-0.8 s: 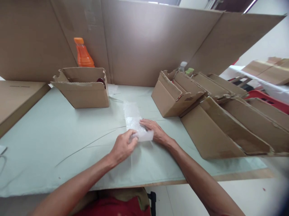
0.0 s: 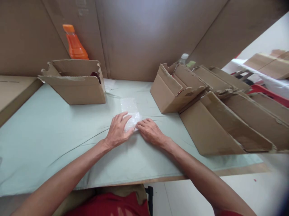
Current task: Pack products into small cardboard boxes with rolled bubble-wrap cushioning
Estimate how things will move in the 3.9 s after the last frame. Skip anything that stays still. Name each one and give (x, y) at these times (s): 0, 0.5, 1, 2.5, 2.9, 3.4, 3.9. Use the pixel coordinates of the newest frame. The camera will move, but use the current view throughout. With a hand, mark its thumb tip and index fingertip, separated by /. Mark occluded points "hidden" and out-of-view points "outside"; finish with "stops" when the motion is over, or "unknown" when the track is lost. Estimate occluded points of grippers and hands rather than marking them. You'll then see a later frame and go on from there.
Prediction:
bubble-wrap sheet: (133, 122) (136, 125) (127, 124) (110, 142) (123, 127) (137, 116) (99, 87)
bubble-wrap sheet: (129, 106) (129, 106) (129, 106) (116, 141) (128, 128) (142, 117) (129, 89)
small cardboard box with snack packets: (76, 83) (76, 83) (76, 83) (76, 83) (76, 83) (75, 101) (69, 127)
left hand: (132, 128)/(133, 117) (127, 127)/(132, 119) (126, 129)/(127, 118) (110, 146)/(103, 128) (72, 87)/(66, 68) (66, 116)/(74, 102) (35, 151)/(25, 132)
right hand: (140, 129)/(137, 130) (143, 124)/(138, 121) (135, 128)/(129, 125) (109, 143)/(107, 138) (123, 121)/(123, 123) (137, 111)/(138, 113) (89, 92)/(96, 90)

